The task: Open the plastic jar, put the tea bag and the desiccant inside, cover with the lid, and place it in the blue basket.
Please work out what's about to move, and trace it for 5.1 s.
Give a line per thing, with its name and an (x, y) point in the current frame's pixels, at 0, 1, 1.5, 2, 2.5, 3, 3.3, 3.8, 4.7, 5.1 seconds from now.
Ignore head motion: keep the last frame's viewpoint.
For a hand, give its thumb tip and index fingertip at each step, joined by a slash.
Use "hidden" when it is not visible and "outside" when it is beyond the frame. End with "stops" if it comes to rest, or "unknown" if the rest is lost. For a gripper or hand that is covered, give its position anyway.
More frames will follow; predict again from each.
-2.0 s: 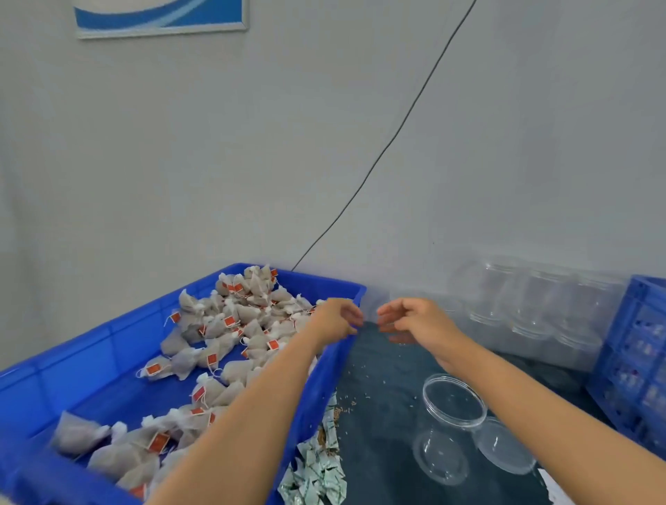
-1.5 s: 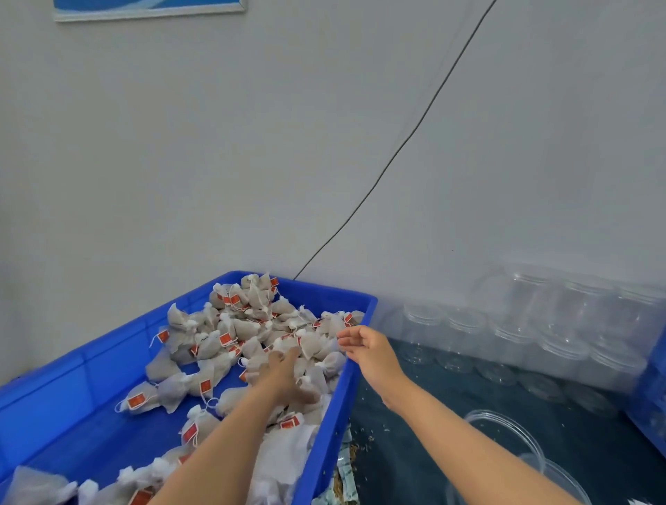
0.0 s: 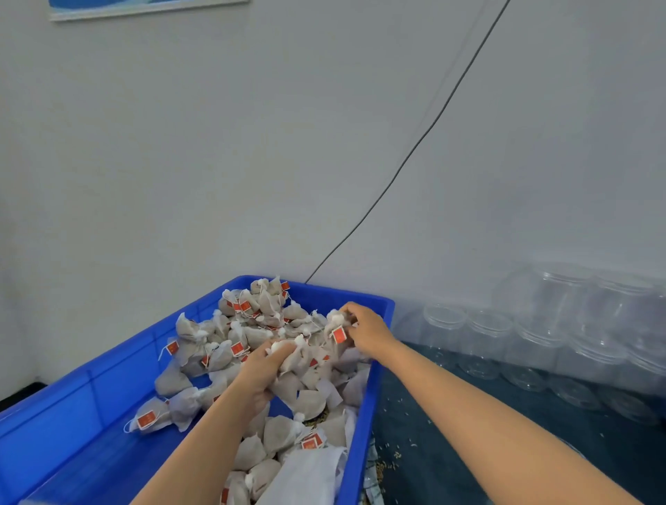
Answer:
bunch of tea bags: (291, 354) (503, 408) (512, 407) (514, 401) (502, 399) (489, 392) (506, 401) (480, 405) (479, 425) hidden
small bunch of tea bags: (337, 328) (558, 425) (565, 414) outside stops
white tea bag with red tag: hidden hidden hidden hidden hidden hidden hidden (485, 369) (544, 422) (542, 457)
left hand: (296, 347)/(296, 348) (506, 384)/(513, 401) (520, 374)/(524, 388) (543, 386)/(520, 371) (502, 360)/(514, 369) (494, 366)/(500, 368) (519, 361)/(539, 381) (484, 357)/(498, 371) (499, 374)/(499, 362) (331, 341)/(334, 338)
right hand: (347, 325)/(339, 319) (570, 431)/(591, 424) (588, 417)/(584, 418) (582, 399)/(563, 394) (533, 391)/(541, 369) (568, 427)/(553, 401) (525, 395)/(524, 376) (553, 385)/(578, 369) (546, 407)/(548, 402) (549, 441)/(548, 436)

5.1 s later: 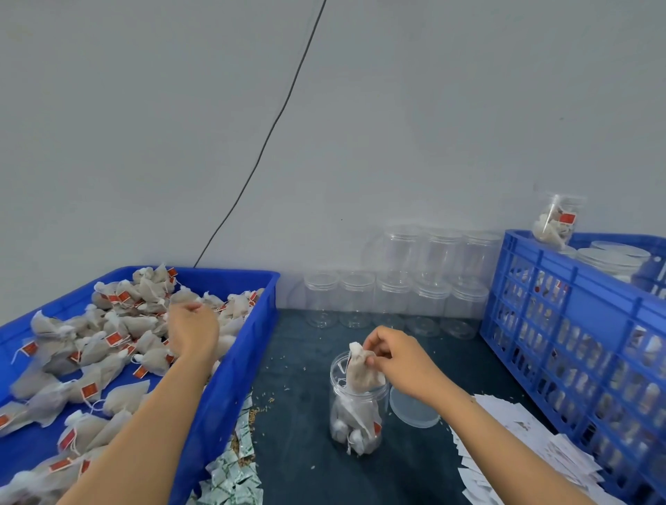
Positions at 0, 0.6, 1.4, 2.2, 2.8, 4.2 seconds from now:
white tea bag with red tag: (360, 370) (352, 404) (365, 395) (365, 395) hidden hidden
white paper slip: hidden hidden hidden (473, 440) (404, 355) (351, 377)
left hand: (201, 313)/(204, 310) (276, 318)/(285, 314) (240, 419)/(247, 407) (363, 344)/(365, 342) (393, 432)/(348, 371) (389, 432)/(348, 370)
right hand: (367, 357)/(363, 353) (373, 374)/(364, 393) (438, 375)/(407, 369) (465, 460)/(470, 434) (410, 363)/(409, 352) (363, 372)/(353, 372)

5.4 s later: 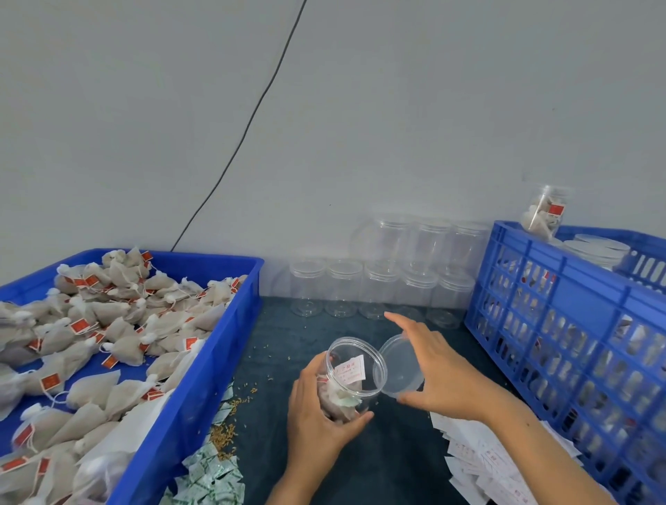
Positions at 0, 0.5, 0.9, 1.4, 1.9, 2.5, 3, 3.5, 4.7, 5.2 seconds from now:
clear plastic jar: (349, 381) (347, 388) (342, 369) (340, 374) (332, 379) (389, 322) (556, 224) outside (616, 276) (616, 276)
clear round lid: (400, 365) (364, 365) (388, 352) (378, 355) (359, 360) (420, 289) (573, 171) outside (618, 263) (618, 263)
left hand: (374, 421)/(335, 355) (382, 424)/(339, 349) (341, 378)/(329, 344) (338, 365)/(353, 362) (321, 359)/(353, 369) (368, 320)/(398, 309) (564, 227)/(520, 237) (642, 232)/(652, 165) (593, 253)/(598, 250) (436, 238)/(458, 226)
right hand: (389, 398)/(384, 312) (339, 384)/(344, 325) (366, 346)/(375, 297) (366, 347)/(359, 303) (348, 362)/(337, 321) (399, 299)/(437, 270) (549, 160)/(572, 183) (646, 187)/outside (652, 286)/(654, 272) (506, 207)/(500, 199)

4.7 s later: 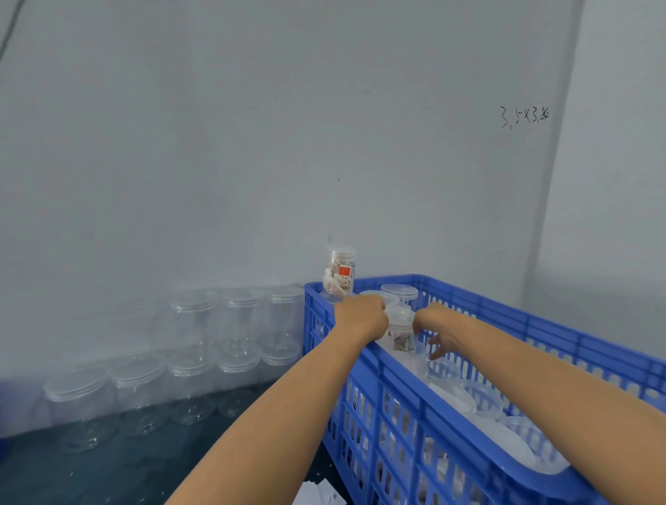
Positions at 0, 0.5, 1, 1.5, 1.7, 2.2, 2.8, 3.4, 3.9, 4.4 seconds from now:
clear plastic jar: (194, 325) (194, 325) (194, 325) (188, 325) (166, 334) (122, 478) outside outside outside outside
clear round lid: (193, 302) (193, 302) (193, 302) (193, 302) (193, 302) (168, 423) (160, 504) outside outside outside
left hand: (372, 312)/(380, 306) (218, 325)/(238, 309) (166, 345)/(156, 328) (191, 356)/(164, 327) (186, 357)/(152, 328) outside/(111, 452) outside outside outside outside
right hand: (420, 335)/(424, 318) (276, 286)/(266, 279) (211, 338)/(210, 331) (198, 347)/(210, 328) (193, 351)/(192, 333) (138, 400)/(165, 406) outside/(151, 493) outside outside/(143, 469) outside/(131, 494)

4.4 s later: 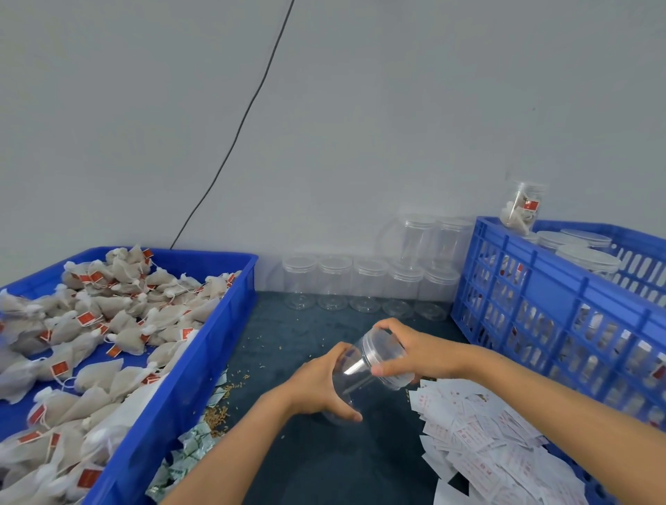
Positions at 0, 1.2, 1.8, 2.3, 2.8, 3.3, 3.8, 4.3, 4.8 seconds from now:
clear plastic jar: (360, 375) (322, 375) stops
clear round lid: (388, 358) (369, 385) stops
bunch of tea bags: hidden hidden hidden hidden (172, 345) (173, 357) (181, 356) (168, 331) (169, 345)
small bunch of tea bags: hidden hidden hidden hidden hidden hidden (167, 297) (180, 285) (171, 288)
left hand: (363, 420)/(359, 356) (285, 378)/(305, 349) (194, 354)/(200, 317) (201, 353)/(203, 340) (167, 339)/(168, 334) (167, 352)/(160, 338) (193, 342)/(176, 325) (173, 302)/(162, 298) (188, 324)/(178, 328)
right hand: (369, 375)/(367, 327) (364, 315)/(342, 308) (242, 297)/(219, 288) (205, 287)/(188, 283) (185, 324)/(178, 298) (181, 338)/(174, 317) (179, 291)/(175, 285) (188, 281)/(189, 276) (179, 281)/(178, 281)

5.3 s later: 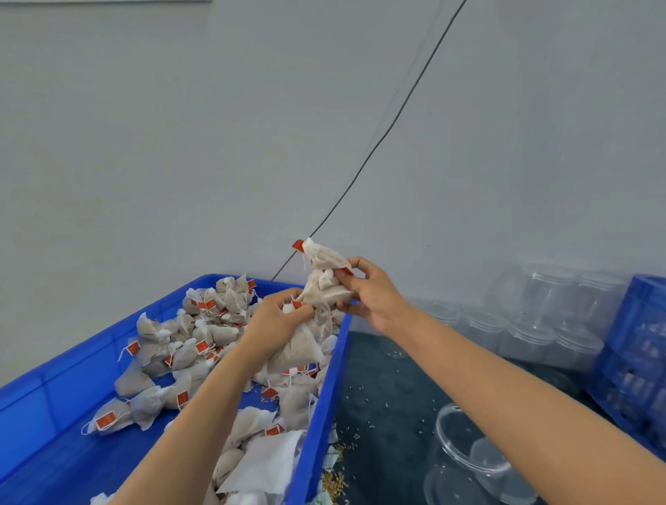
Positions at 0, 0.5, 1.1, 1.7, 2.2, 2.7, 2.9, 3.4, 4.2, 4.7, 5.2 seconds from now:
bunch of tea bags: (298, 342) (267, 368) (270, 348) (413, 364) (431, 375) (418, 375) (423, 378) (427, 377) (434, 387) (427, 386) (446, 419)
small bunch of tea bags: (325, 273) (303, 297) (328, 279) (513, 386) (524, 435) (500, 441) (505, 452) (491, 486) outside stops
white tea bag with red tag: hidden hidden hidden hidden hidden hidden hidden (457, 344) (517, 374) (482, 475) (478, 469)
left hand: (315, 305)/(318, 307) (290, 332)/(292, 339) (270, 319)/(277, 320) (412, 338)/(419, 345) (431, 349)/(437, 349) (420, 342)/(425, 342) (426, 347)/(431, 346) (430, 346)/(437, 348) (439, 353)/(453, 360) (429, 349)/(439, 360) (476, 370)/(468, 373)
right hand: (332, 267)/(336, 270) (307, 292)/(312, 292) (334, 284)/(337, 286) (506, 384)/(509, 380) (516, 404)/(518, 405) (498, 402)/(499, 401) (499, 398)/(497, 401) (473, 427)/(461, 425) (500, 365)/(499, 366) (483, 439)/(475, 452) (458, 355)/(462, 366)

